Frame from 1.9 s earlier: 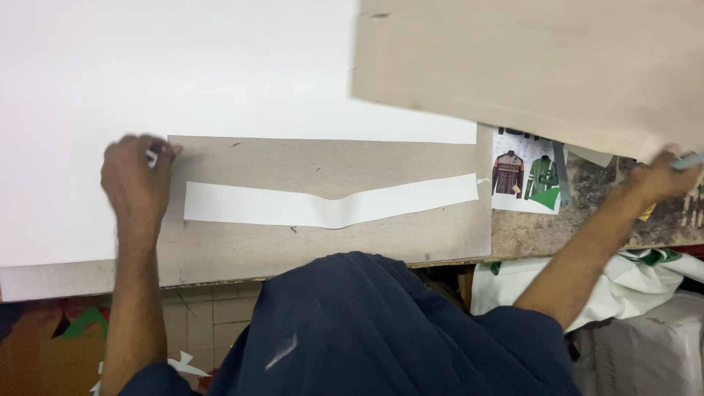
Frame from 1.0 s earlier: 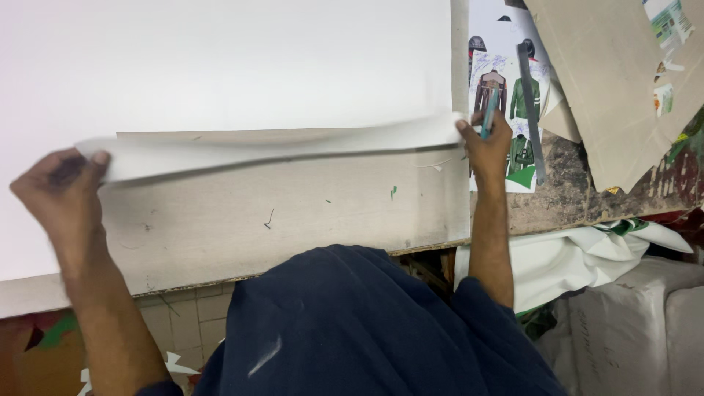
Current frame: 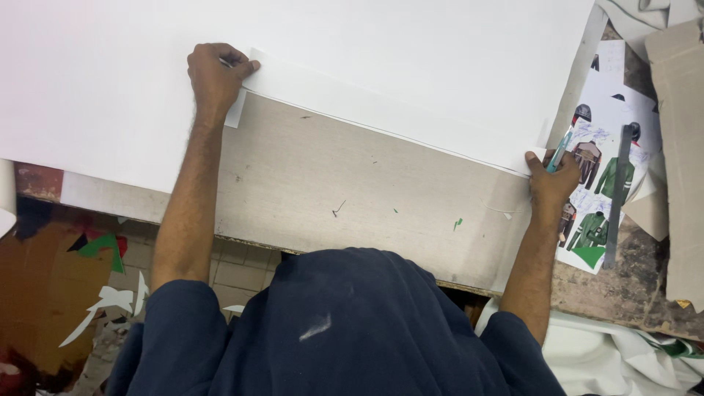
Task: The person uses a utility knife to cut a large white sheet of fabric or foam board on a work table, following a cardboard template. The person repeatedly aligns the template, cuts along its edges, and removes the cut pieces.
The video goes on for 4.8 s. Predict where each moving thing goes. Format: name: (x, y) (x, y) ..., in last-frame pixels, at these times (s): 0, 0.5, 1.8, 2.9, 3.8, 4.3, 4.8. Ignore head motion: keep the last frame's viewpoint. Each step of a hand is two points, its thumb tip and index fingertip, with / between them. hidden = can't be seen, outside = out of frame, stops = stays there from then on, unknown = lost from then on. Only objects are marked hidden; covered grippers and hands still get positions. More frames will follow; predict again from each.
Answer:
long white template strip with cream backing: (396, 116) (398, 117) (407, 107) (409, 106) (413, 121) (409, 102) (420, 109)
teal utility knife: (559, 152) (557, 151) (577, 151) (576, 147) (317, 61) (367, 80) (566, 123)
left hand: (255, 65)/(245, 64) (259, 65)/(249, 64) (273, 86)/(277, 68) (354, 94)/(273, 58) (363, 109)/(286, 74) (367, 106)/(292, 72) (361, 93)/(285, 51)
right hand: (530, 155)/(545, 158) (530, 159)/(545, 160) (547, 159)/(558, 156) (549, 156)/(557, 152) (323, 65)/(309, 48) (368, 91)/(362, 64) (560, 133)/(567, 124)

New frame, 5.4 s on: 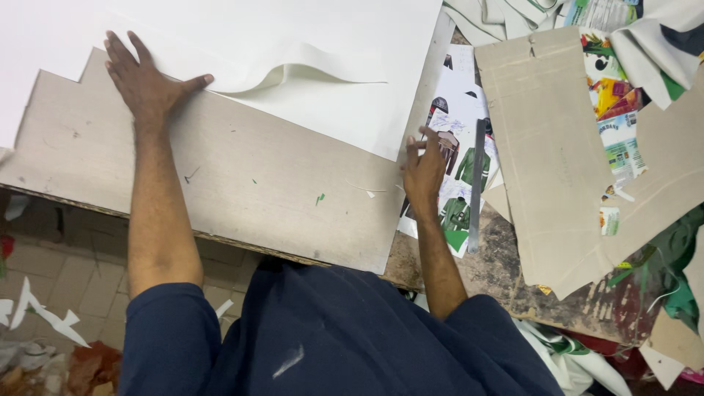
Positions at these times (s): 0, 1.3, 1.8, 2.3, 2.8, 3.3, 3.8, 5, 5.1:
long white template strip with cream backing: (269, 70) (259, 71) (260, 69) (254, 79) (245, 79) (241, 84) (243, 79) (262, 96) (262, 96)
left hand: (209, 79)/(124, 34) (219, 86)/(132, 36) (216, 83)/(126, 34) (207, 86)/(114, 32) (198, 82)/(107, 29) (194, 80)/(100, 26) (211, 70)/(165, 12) (339, 128)/(292, 94) (341, 129)/(288, 92)
right hand: (409, 140)/(422, 128) outside outside (417, 125)/(408, 115) (397, 150)/(396, 144) (395, 155)/(398, 149) (395, 157)/(377, 135) (389, 136)/(341, 117) (385, 139)/(348, 121)

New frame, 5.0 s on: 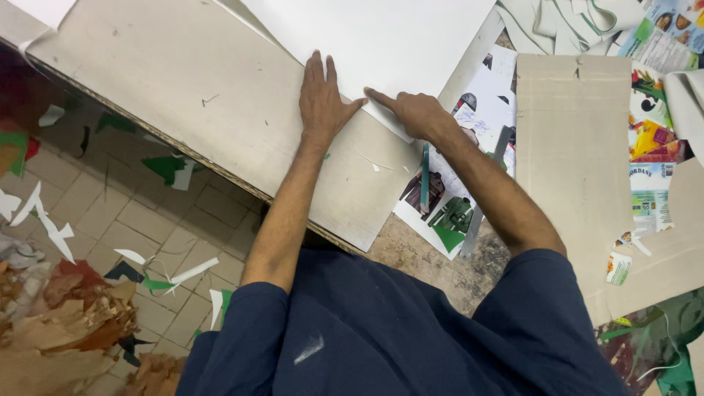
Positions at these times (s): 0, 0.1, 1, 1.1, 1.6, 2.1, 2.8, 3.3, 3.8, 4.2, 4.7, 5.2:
long white template strip with cream backing: (297, 38) (297, 38) (297, 38) (297, 38) (297, 38) (297, 38) (297, 38) (288, 32) (293, 24) (289, 22) (295, 28) (301, 28)
teal utility knife: (425, 178) (425, 178) (414, 91) (361, 64) (300, 38) (327, 54) (451, 132) (388, 85) (397, 82) (398, 74) stops
left hand: (365, 101)/(325, 56) (367, 103)/(322, 53) (366, 110)/(315, 59) (367, 111)/(316, 60) (369, 116)/(316, 65) (371, 121)/(320, 68) (376, 115)/(326, 59) (374, 106)/(324, 52) (303, 45)/(285, 10) (272, 19)/outside (273, 17)/outside (282, 23)/outside
right hand: (414, 120)/(368, 90) (409, 122)/(375, 95) (414, 106)/(421, 78) (368, 79)/(365, 50) (308, 45)/(296, 29) (340, 64)/(325, 46) (454, 143)/(440, 125) (387, 95)/(394, 85) (387, 100)/(398, 98) (389, 96)/(399, 94) (393, 98)/(403, 96) (398, 96)/(406, 96)

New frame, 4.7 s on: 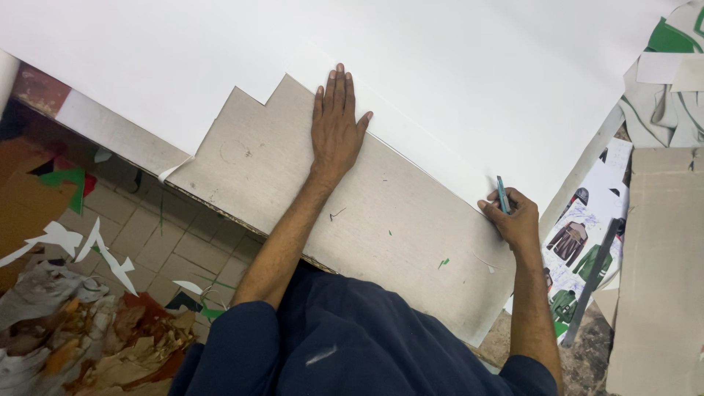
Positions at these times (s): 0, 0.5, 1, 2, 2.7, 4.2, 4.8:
long white template strip with cream backing: (396, 130) (403, 132) (404, 147) (404, 147) (400, 154) (396, 76) (476, 72)
teal utility knife: (503, 197) (508, 200) (351, 67) (410, 128) (377, 194) (327, 166) (349, 194)
left hand: (373, 114)/(347, 75) (382, 121)/(329, 69) (386, 129)/(334, 74) (379, 131)/(331, 76) (313, 68)/(309, 68) (307, 75)/(312, 57) (381, 149)/(391, 152)
right hand: (481, 205)/(490, 203) (490, 209)/(497, 207) (354, 74)/(347, 51) (408, 135)/(401, 122) (367, 200)/(370, 174) (324, 160)/(322, 149) (387, 160)/(414, 112)

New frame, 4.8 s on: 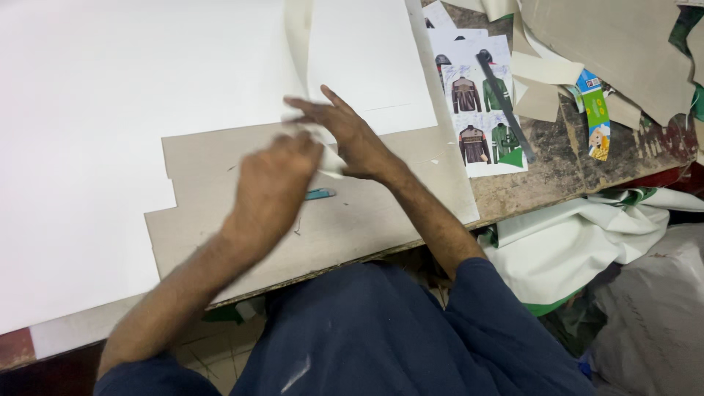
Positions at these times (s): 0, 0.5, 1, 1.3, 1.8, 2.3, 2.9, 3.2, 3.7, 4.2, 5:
long white template strip with cream backing: (299, 61) (518, 54) (530, 105) (458, 205) (309, 111) (306, 111) (298, 106) (305, 106) (267, 111) (283, 76) (307, 100)
left hand: (296, 156)/(304, 151) outside (503, 120)/(545, 72) (390, 218)/(393, 204) (197, 117)/(186, 111) (181, 116)/(169, 112) (171, 118)/(160, 116) (170, 116)/(160, 111) (426, 17)/(413, 19) unknown
right hand: (309, 157)/(292, 115) (576, 138)/(586, 121) (546, 131)/(538, 127) (534, 191)/(520, 177) (411, 103)/(420, 89) (440, 97)/(440, 81) (440, 82)/(450, 67) (439, 86)/(448, 68) (430, 38)/(464, 10) (416, 99)/(417, 88) (442, 85)/(463, 53)

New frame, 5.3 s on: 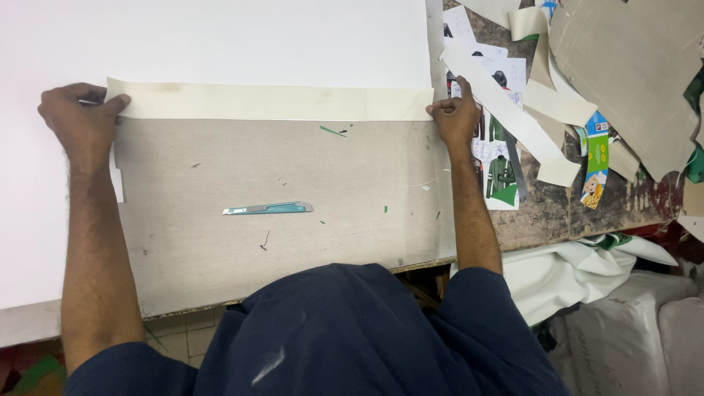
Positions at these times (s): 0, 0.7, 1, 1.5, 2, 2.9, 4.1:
long white template strip with cream backing: (275, 102) (289, 88) (296, 86) (304, 87) (303, 91) (289, 98) (289, 98)
teal utility knife: (268, 208) (268, 208) (268, 208) (268, 208) (268, 208) (270, 213) (138, 80)
left hand: (117, 102)/(100, 95) (136, 83)/(114, 81) (142, 77)/(126, 75) (148, 85)/(130, 84) (150, 84)/(129, 81) (209, 99)/(147, 92) (239, 108)/(151, 95)
right hand: (429, 108)/(459, 78) (438, 104)/(444, 88) (420, 110)/(430, 99) (422, 107)/(434, 95) (426, 113)/(438, 103) (269, 238)/(252, 213) (172, 82)/(141, 70)

